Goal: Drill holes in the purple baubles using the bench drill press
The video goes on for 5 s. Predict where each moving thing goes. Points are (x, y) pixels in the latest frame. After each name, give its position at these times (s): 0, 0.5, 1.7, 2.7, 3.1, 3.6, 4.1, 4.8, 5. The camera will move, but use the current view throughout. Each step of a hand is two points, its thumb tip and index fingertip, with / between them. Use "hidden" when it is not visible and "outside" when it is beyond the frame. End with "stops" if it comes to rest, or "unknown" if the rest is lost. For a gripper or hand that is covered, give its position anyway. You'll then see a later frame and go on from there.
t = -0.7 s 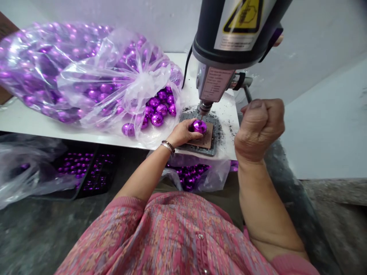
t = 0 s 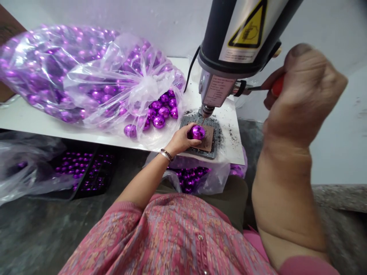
drill press feed lever with red knob: (265, 88) (270, 88) (266, 89) (271, 89) (264, 92) (255, 98) (251, 102) (253, 101) (264, 89)
shiny purple bauble: (159, 122) (159, 122) (182, 131) (199, 130) (200, 130) (200, 130) (201, 130) (200, 130) (196, 136)
left hand: (199, 142)/(199, 126) (191, 164)/(193, 146) (186, 135)/(184, 121) (199, 138)/(199, 128) (201, 138)/(201, 130) (201, 139)/(201, 128) (201, 138)/(200, 128) (202, 139)/(201, 127) (197, 146)/(198, 129)
right hand: (308, 45)/(269, 88) (316, 43)/(280, 84) (307, 46)/(282, 89) (323, 30)/(276, 88) (291, 60)/(281, 96) (269, 94)/(253, 111) (262, 107)/(247, 117) (280, 94)/(252, 118) (305, 52)/(273, 84)

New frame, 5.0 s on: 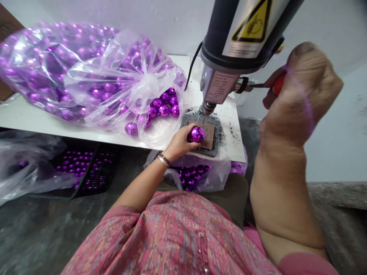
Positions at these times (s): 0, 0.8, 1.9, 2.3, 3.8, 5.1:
drill press feed lever with red knob: (265, 86) (266, 87) (263, 89) (265, 88) (267, 88) (253, 96)
shiny purple bauble: (146, 121) (146, 121) (171, 129) (180, 135) (196, 126) (201, 128)
left hand: (197, 144)/(199, 127) (165, 134)/(170, 126) (170, 128)/(170, 122) (178, 133)/(180, 127) (203, 133)/(199, 121) (203, 136)/(202, 123)
right hand: (308, 47)/(275, 80) (302, 51)/(277, 89) (304, 51)/(272, 91) (311, 55)/(280, 95) (297, 49)/(271, 91) (263, 99)/(248, 113)

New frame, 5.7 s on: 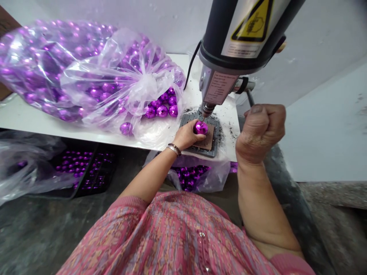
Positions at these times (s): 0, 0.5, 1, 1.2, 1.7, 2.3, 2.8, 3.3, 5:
drill press feed lever with red knob: (251, 99) (259, 94) (264, 91) (263, 92) (259, 94) (259, 95) (259, 95) (259, 95) (269, 61)
shiny purple bauble: (126, 128) (126, 128) (126, 128) (126, 128) (127, 127) (159, 126) (166, 120) (168, 119) (192, 126)
left hand: (203, 137)/(200, 122) (202, 138)/(200, 124) (183, 165)/(183, 146) (157, 135)/(160, 128) (137, 127)/(120, 121) (130, 126)/(126, 118) (167, 127)/(162, 112) (162, 116)/(169, 119) (199, 131)/(195, 124)
right hand: (260, 108)/(246, 115) (294, 76)/(259, 103) (300, 65)/(276, 93) (300, 66)/(274, 92) (294, 74)/(269, 103) (293, 71)/(262, 101) (292, 76)/(261, 101) (296, 78)/(261, 102) outside/(273, 13)

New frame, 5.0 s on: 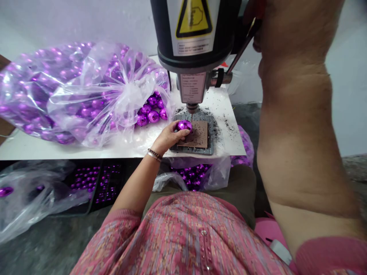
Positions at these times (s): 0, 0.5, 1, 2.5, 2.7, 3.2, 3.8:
drill press feed lever with red knob: (244, 46) (244, 49) (243, 54) (230, 95) (230, 94) (239, 73) (240, 75)
shiny purple bauble: (184, 127) (190, 126) (193, 127) (194, 128) (194, 127) (192, 131) hidden
left hand: (191, 131)/(188, 124) (195, 135)/(191, 121) (197, 136)/(194, 125) (197, 136)/(195, 126) (197, 136)/(195, 126) (195, 140)/(193, 127) (169, 135)/(171, 126)

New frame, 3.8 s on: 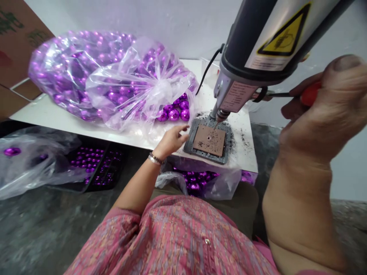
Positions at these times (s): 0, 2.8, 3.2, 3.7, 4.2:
drill press feed lever with red knob: (288, 95) (295, 83) (277, 104) (271, 107) (270, 109)
shiny purple bauble: (185, 115) (212, 133) stops
left hand: (186, 135)/(189, 127) (212, 142)/(213, 133) (212, 143)/(212, 135) (212, 142)/(211, 129) (212, 143)/(212, 128)
right hand: (354, 56)/(303, 89) (351, 25)/(328, 68) (291, 102)/(281, 117) (285, 113)/(269, 125) (279, 121)/(266, 126)

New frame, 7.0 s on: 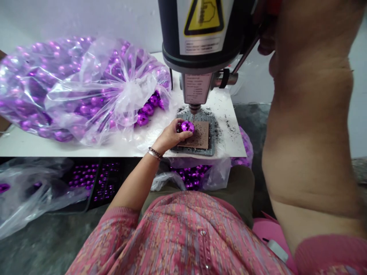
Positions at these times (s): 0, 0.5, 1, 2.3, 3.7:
drill press feed lever with red knob: hidden hidden (250, 62) (232, 98) (252, 71)
shiny purple bauble: (187, 128) (193, 128) (194, 128) (195, 127) hidden
left hand: (192, 133)/(186, 123) (195, 137)/(193, 122) (198, 137)/(196, 126) (199, 137)/(196, 123) (148, 123)/(145, 118)

